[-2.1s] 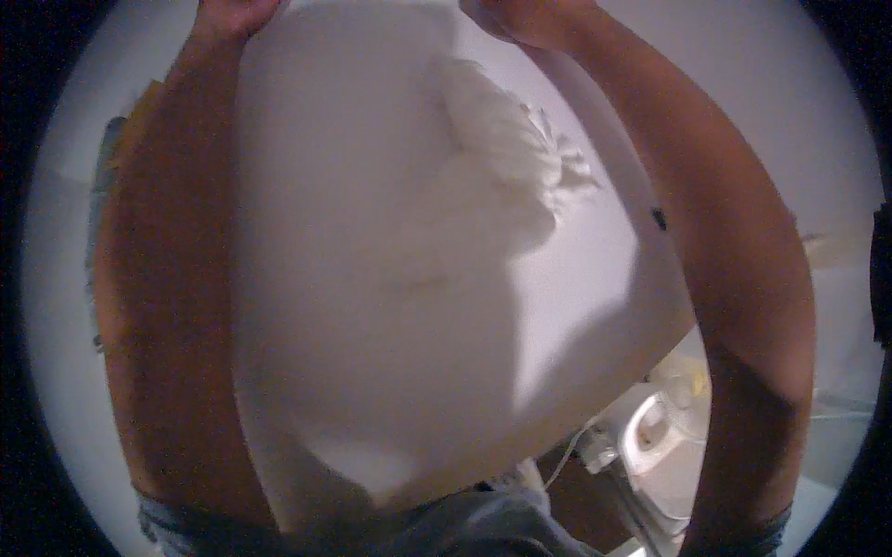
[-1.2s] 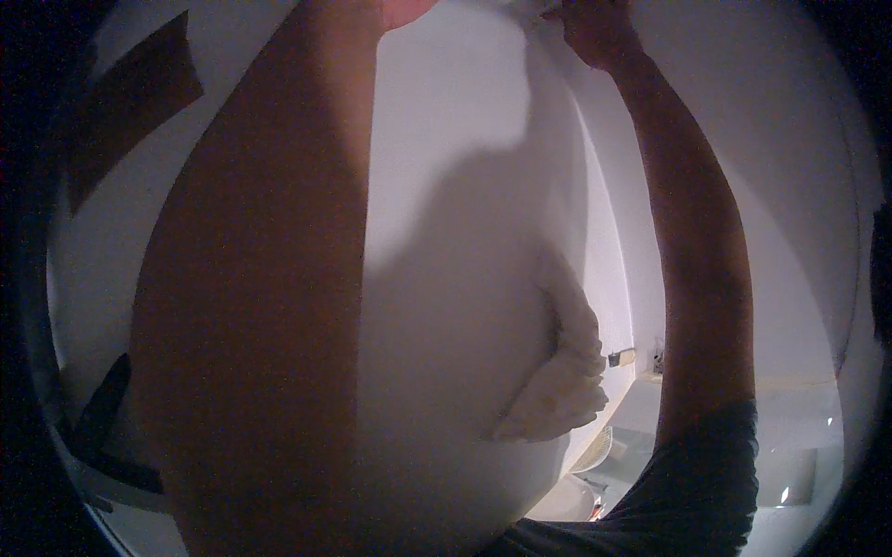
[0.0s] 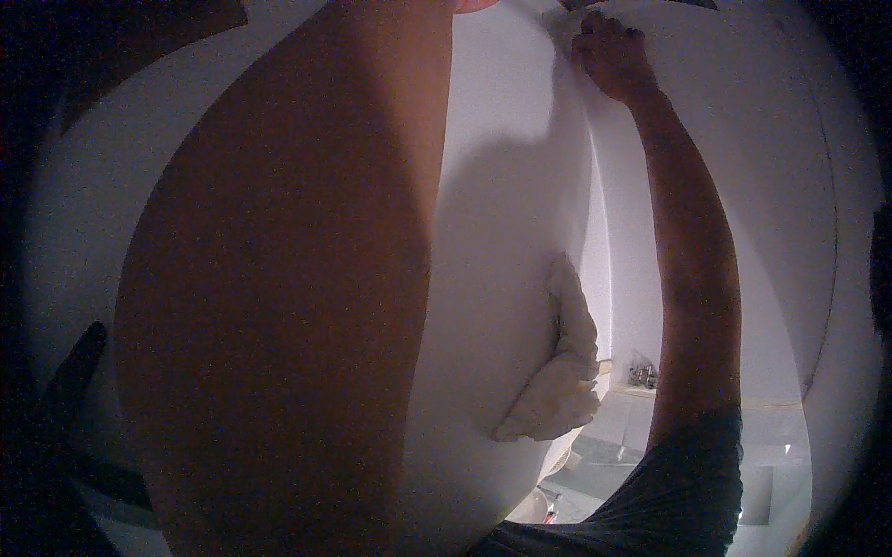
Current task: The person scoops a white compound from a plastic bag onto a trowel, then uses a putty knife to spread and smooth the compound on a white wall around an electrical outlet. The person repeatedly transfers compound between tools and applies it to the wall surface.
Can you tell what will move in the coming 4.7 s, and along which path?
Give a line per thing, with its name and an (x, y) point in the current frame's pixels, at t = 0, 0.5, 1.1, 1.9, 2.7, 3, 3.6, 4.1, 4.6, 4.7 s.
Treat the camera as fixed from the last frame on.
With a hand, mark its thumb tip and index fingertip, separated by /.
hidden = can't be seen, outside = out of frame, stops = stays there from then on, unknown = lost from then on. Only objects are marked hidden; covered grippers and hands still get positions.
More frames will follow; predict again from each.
crumpled white rag: (560, 373) (560, 373) (560, 373) (560, 373) (560, 373) (560, 373) (560, 373) (606, 247) (565, 125) (546, 104)
right hand: (593, 46)/(577, 43) (589, 46)/(582, 38) (587, 46)/(605, 55) (564, 19)/(557, 23) (568, 23)/(570, 23) (549, 27)/(556, 18) (606, 389)/(615, 296) (634, 284)/(655, 244) (568, 78)/(574, 68) (558, 68)/(571, 55)

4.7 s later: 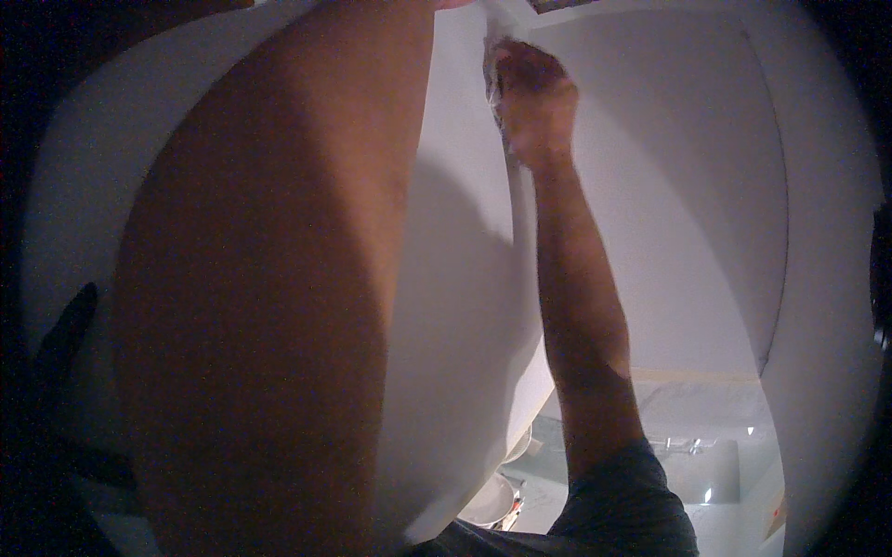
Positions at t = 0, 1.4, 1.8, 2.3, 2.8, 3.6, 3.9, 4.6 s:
crumpled white rag: (496, 86) (472, 46) (460, 30) (423, 17) (534, 79) (470, 50) (453, 47) (484, 38)
right hand: (511, 54)/(525, 43) (479, 14)/(482, 9) outside/(482, 1) outside (489, 14)/(483, 6) (478, 13)/(474, 8) (451, 6)/(448, 8) (498, 2)/(488, 4)

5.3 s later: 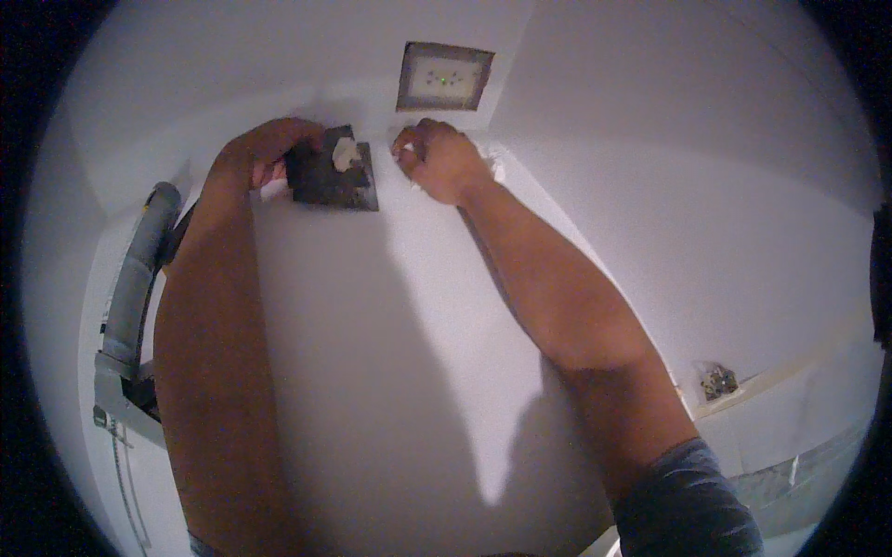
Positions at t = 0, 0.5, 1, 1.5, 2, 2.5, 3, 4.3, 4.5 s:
crumpled white rag: (488, 164) (493, 179) (421, 198) (410, 200) (402, 198) (406, 200) (403, 199) (440, 167) (440, 162)
dark metal scraper blade with putty blob: (329, 163) (354, 179) (335, 183) (330, 183) (319, 185) (327, 182) (321, 181) (262, 146) (280, 133)
dark metal scraper blade: (346, 195) (375, 208) (358, 215) (352, 215) (343, 217) (350, 217) (345, 213) (284, 156) (304, 138)
left hand: (309, 145)/(309, 146) (346, 175)/(343, 160) (321, 168)/(322, 168) (312, 173)/(317, 169) (296, 181)/(308, 171) (309, 162)/(312, 168) (305, 150)/(308, 154) (251, 127)/(272, 124) (263, 127)/(285, 118)
right hand: (406, 153)/(403, 147) (415, 173)/(422, 166) (385, 177)/(400, 168) (388, 176)/(389, 175) (380, 175)/(392, 168) (383, 178)/(394, 171) (375, 172)/(384, 165) (366, 141)/(367, 141) (371, 137)/(373, 134)

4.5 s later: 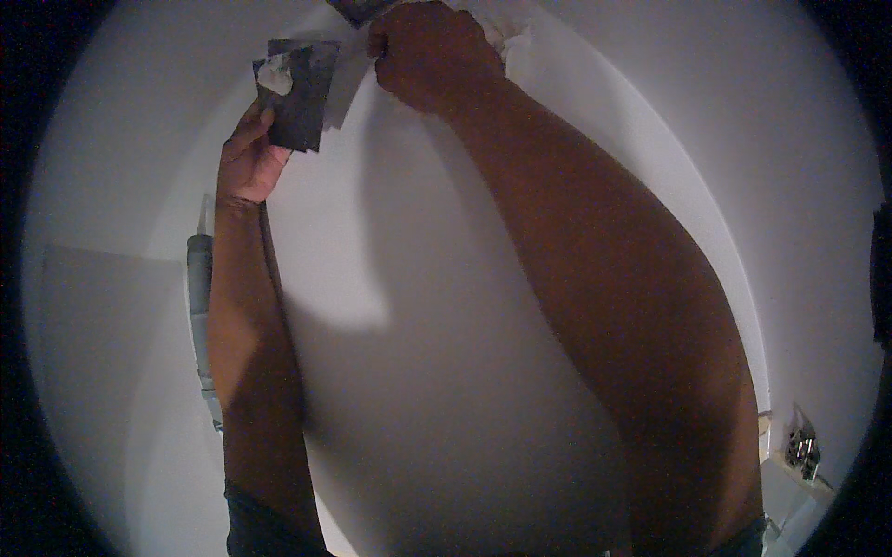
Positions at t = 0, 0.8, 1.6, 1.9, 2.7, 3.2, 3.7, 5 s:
crumpled white rag: (507, 49) (419, 130) stops
dark metal scraper blade with putty blob: (287, 100) (322, 78) (326, 123) (327, 126) (326, 105) (299, 87) (330, 113) (303, 95)
dark metal scraper blade: (321, 86) outside (352, 94) (353, 117) (299, 124) (338, 131) (355, 147) (312, 108)
left hand: (261, 111)/(287, 80) (288, 95)/(309, 66) (301, 104)/(322, 89) (302, 104)/(327, 90) (305, 111)/(315, 89) (293, 120)/(288, 92) (323, 125)/(323, 96) (298, 112)/(301, 83)
right hand: (395, 49)/(400, 41) outside (402, 75)/(320, 83) (425, 75)/(320, 119) (346, 124)/(264, 122) (394, 123)/(304, 127) (398, 113)/(326, 139) (349, 121)/(299, 93)

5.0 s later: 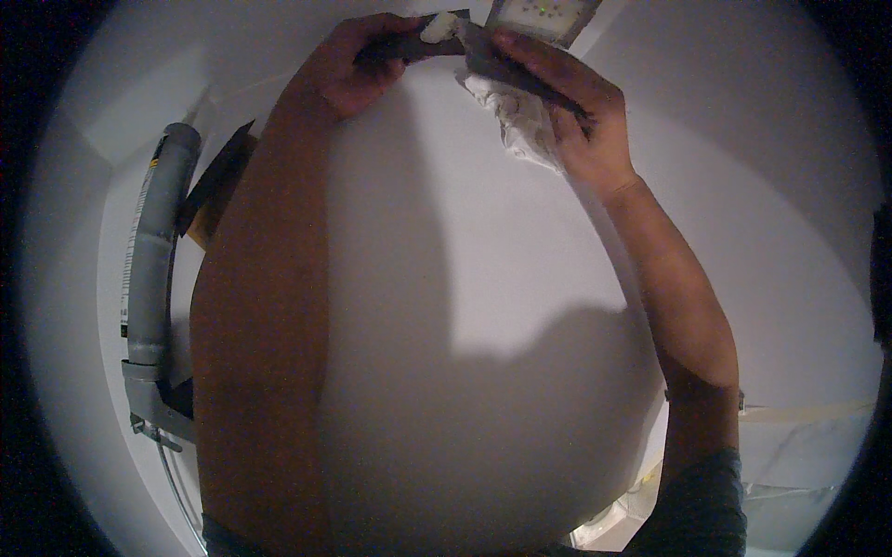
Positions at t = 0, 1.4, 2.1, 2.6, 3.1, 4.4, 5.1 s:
dark metal scraper blade with putty blob: (415, 40) (437, 71) (407, 61) (400, 67) (395, 63) (381, 58) (383, 61)
dark metal scraper blade: (509, 65) (604, 80) (507, 25) (495, 21) (500, 19) outside (543, 21)
left hand: (401, 51)/(418, 29) (424, 65)/(438, 52) (386, 75)/(406, 51) (386, 67)/(400, 52) (377, 72)/(391, 52) (376, 36)/(394, 32) (382, 57)/(393, 49)
right hand: (533, 97)/(509, 48) (595, 92)/(568, 75) (526, 4)/(523, 8) (507, 4)/outside (513, 14)/(514, 8) (515, 22)/(519, 17) (551, 40)/(541, 20)

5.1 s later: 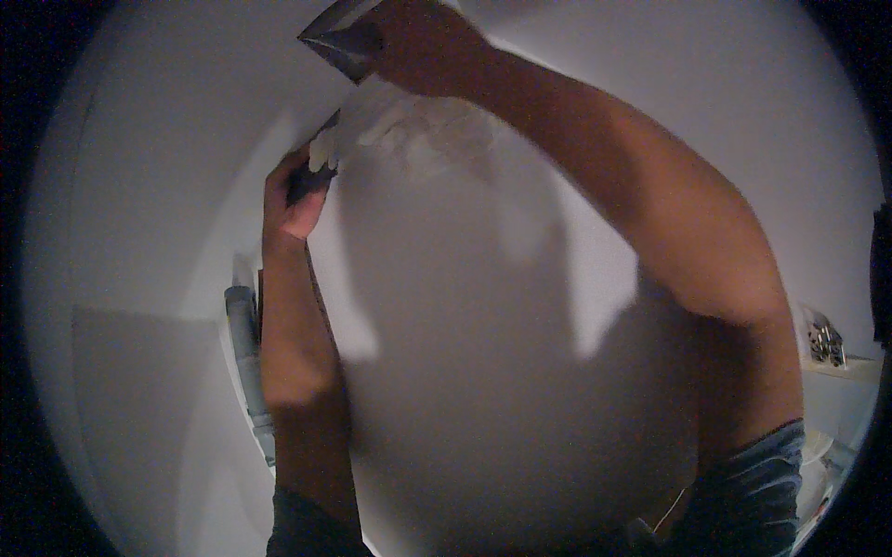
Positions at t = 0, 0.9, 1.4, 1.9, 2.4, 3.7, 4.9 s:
dark metal scraper blade: (354, 49) (366, 126) (365, 44) (327, 41) (321, 47) (333, 49) (340, 52)
left hand: (312, 161)/(317, 147) (328, 158)/(328, 135) (326, 168)/(325, 149) (296, 153)/(309, 138) (303, 164)/(309, 149) (308, 159)/(316, 146) (311, 154)/(318, 144)
right hand: (374, 55)/(357, 46) (375, 109)/(348, 117) (362, 57)/(356, 48) (350, 64)/(341, 44) (343, 68)/(333, 38) (360, 66)/(352, 50) (352, 67)/(361, 48)

